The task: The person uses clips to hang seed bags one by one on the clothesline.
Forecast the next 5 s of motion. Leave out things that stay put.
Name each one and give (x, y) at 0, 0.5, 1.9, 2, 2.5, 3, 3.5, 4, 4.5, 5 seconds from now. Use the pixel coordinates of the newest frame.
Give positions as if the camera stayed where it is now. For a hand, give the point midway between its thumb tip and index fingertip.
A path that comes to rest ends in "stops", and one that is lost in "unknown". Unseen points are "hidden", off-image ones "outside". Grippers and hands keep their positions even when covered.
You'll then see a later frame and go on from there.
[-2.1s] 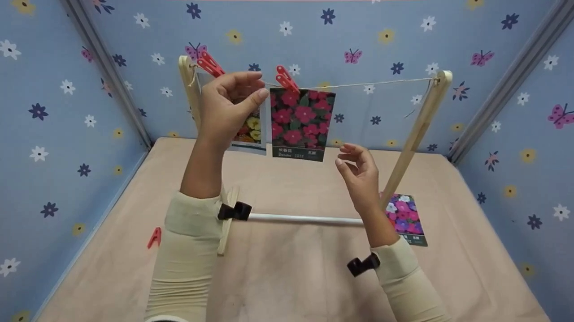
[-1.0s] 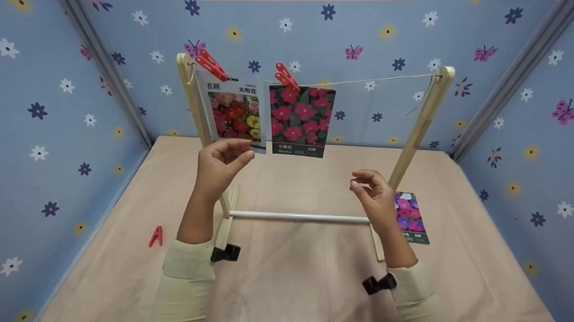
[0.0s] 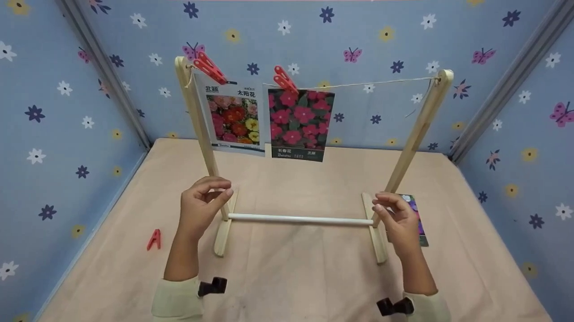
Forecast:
red clothespin: (155, 239) (155, 239) (155, 239) (155, 239) (155, 239) (155, 239) (160, 237) (172, 240) stops
seed bag with purple, pink and white petunias: (417, 219) (417, 219) (417, 219) (417, 219) (417, 219) (417, 219) (405, 216) (405, 216) (411, 215) (412, 215)
left hand: (225, 184) (199, 200) (141, 227) (140, 229) (143, 233) (149, 235) (152, 236) (162, 238) stops
right hand: (371, 197) (395, 205) (436, 227) (436, 228) (432, 232) (421, 233) (416, 235) (416, 236) (418, 235) (426, 236)

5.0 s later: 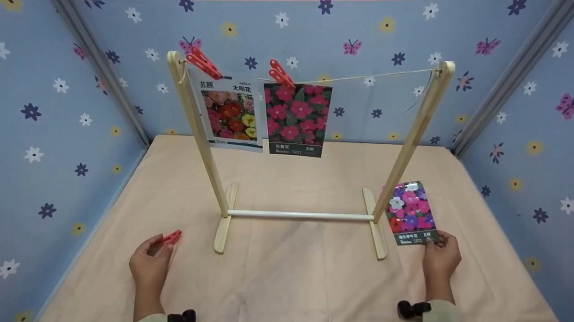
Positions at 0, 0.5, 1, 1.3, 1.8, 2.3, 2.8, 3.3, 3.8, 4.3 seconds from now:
red clothespin: (172, 237) (178, 238) (177, 239) (181, 235) (188, 227) (201, 217) (220, 208) (238, 194) (263, 185) (290, 170)
seed bag with purple, pink and white petunias: (411, 213) (413, 212) (423, 212) (431, 212) (433, 212) (420, 209) (407, 206) (396, 200) (384, 193) (374, 192)
left hand: (162, 235) (169, 235) (168, 234) (170, 231) (177, 225) (191, 215) (209, 206) (227, 193) (250, 182) (275, 167)
right hand: (427, 231) (429, 232) (436, 233) (440, 235) (438, 232) (426, 229) (415, 225) (405, 218) (395, 215) (385, 212)

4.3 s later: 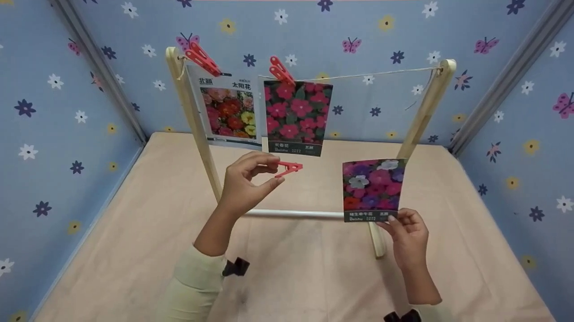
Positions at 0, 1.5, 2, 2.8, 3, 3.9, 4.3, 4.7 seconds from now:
red clothespin: (290, 168) (330, 107) (344, 90) (343, 77) (346, 73) (357, 77) (360, 76) (362, 79)
seed bag with purple, pink and white petunias: (373, 191) (381, 168) (381, 157) (379, 142) (379, 138) (374, 124) stops
left hand: (275, 165) (316, 102) (328, 85) (328, 72) (333, 69) (340, 70) (345, 69) (347, 72)
right hand: (384, 210) (393, 192) (392, 185) (388, 170) (387, 166) (385, 154) stops

